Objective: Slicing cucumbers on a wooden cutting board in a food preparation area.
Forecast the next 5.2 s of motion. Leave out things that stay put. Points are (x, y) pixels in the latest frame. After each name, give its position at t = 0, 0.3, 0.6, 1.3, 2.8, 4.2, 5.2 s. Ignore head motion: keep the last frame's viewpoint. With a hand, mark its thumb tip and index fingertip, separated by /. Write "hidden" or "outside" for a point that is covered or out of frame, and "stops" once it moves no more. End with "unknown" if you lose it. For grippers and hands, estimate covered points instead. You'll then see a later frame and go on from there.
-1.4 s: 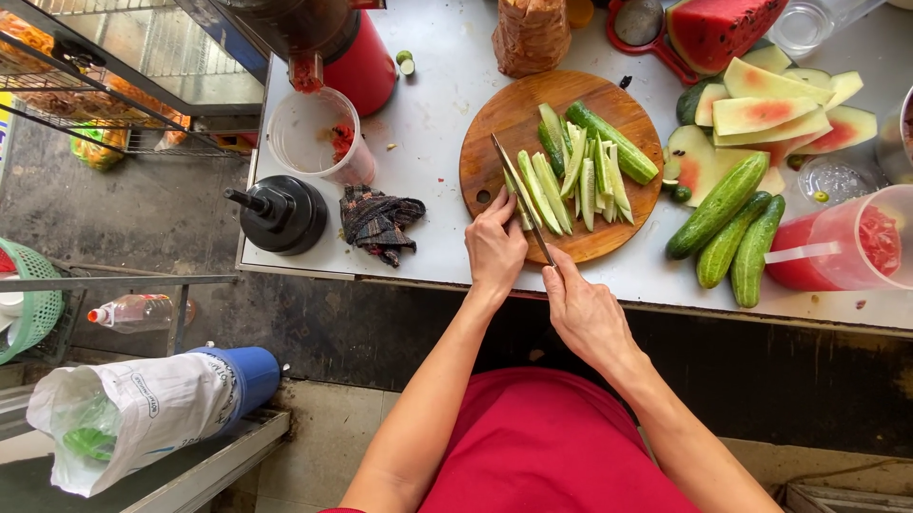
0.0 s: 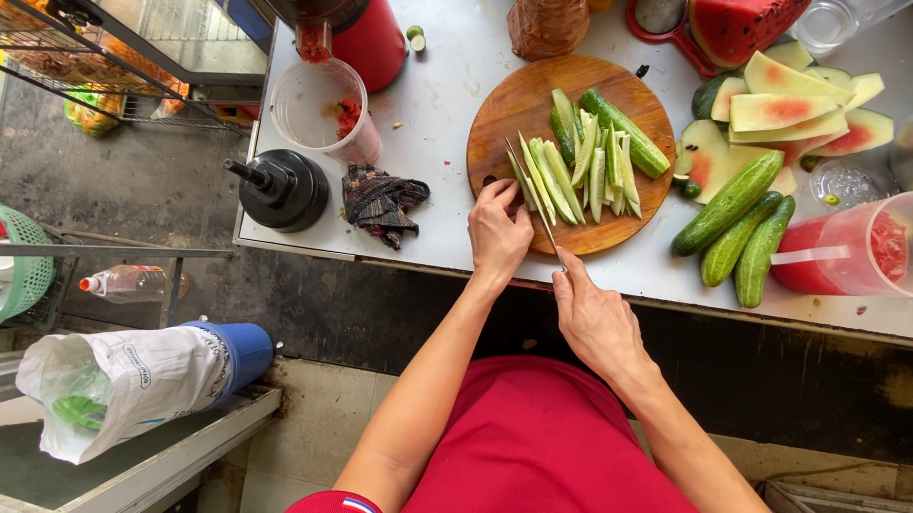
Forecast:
kitchen knife with wide blade: (538, 208) (537, 194) (549, 199) (569, 193) hidden (882, 370) hidden
cucumber piece cut into strips: (525, 181) (536, 181) (538, 180) (559, 189) hidden hidden hidden
left hand: (519, 205)/(520, 181) (519, 204)/(518, 178) (524, 203)/(515, 177) (527, 195)/(518, 164) outside outside outside
right hand: (553, 272)/(559, 242) (560, 261)/(564, 233) (570, 271)/(572, 245) (583, 260)/(593, 218) outside outside outside

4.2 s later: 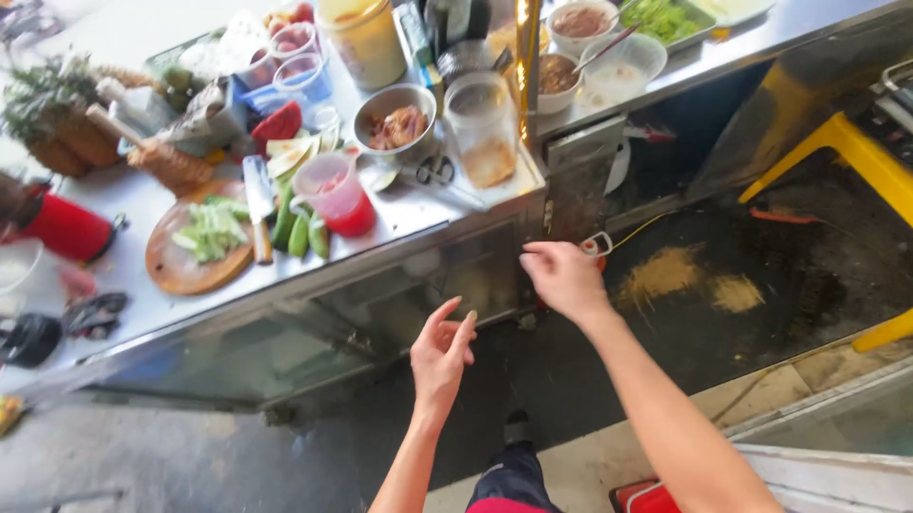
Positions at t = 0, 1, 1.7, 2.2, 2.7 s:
metal tongs: (447, 190) (657, 357) outside outside outside
left hand: (465, 328)/(455, 303) (605, 391)/(617, 388) outside unknown
right hand: (524, 259)/(527, 254) (664, 399)/(672, 389) outside outside outside

